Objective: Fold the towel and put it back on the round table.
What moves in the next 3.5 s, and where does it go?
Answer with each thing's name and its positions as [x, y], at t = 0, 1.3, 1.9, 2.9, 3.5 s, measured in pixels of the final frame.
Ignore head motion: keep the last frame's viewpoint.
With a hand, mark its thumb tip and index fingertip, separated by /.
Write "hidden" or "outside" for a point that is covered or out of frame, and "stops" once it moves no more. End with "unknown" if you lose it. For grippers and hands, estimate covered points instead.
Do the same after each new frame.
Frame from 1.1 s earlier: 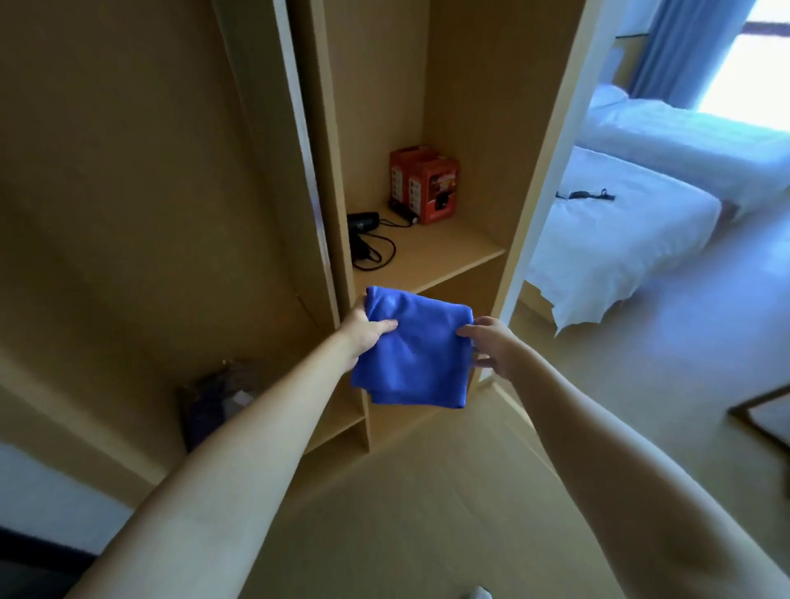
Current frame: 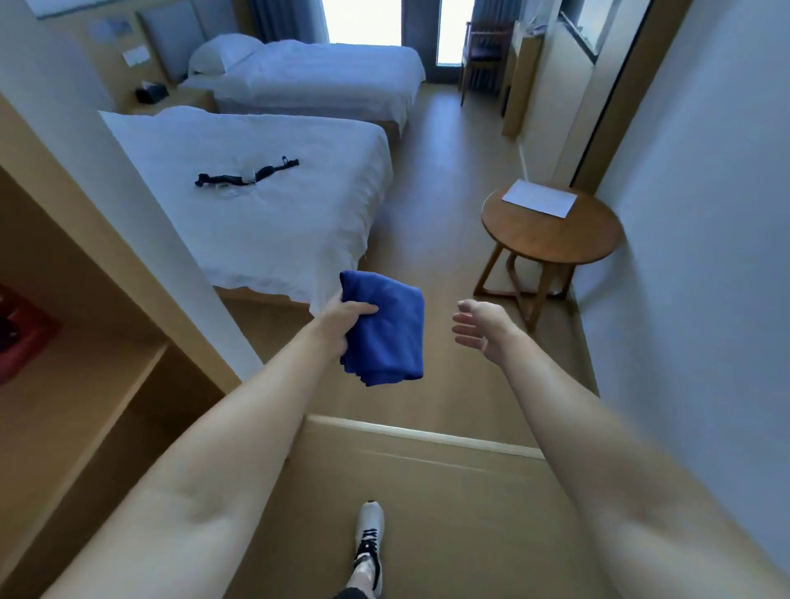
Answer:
folded blue towel: [384, 329] [523, 180] [541, 182] [546, 211] [540, 217]
left hand: [380, 309]/[373, 300] [525, 167]/[524, 168] [544, 173]/[541, 176] [537, 204]/[539, 201] [527, 207]/[522, 208]
right hand: [459, 306]/[455, 311] [560, 194]/[559, 199] [568, 192]/[567, 196] [577, 222]/[576, 224] [569, 218]/[568, 219]

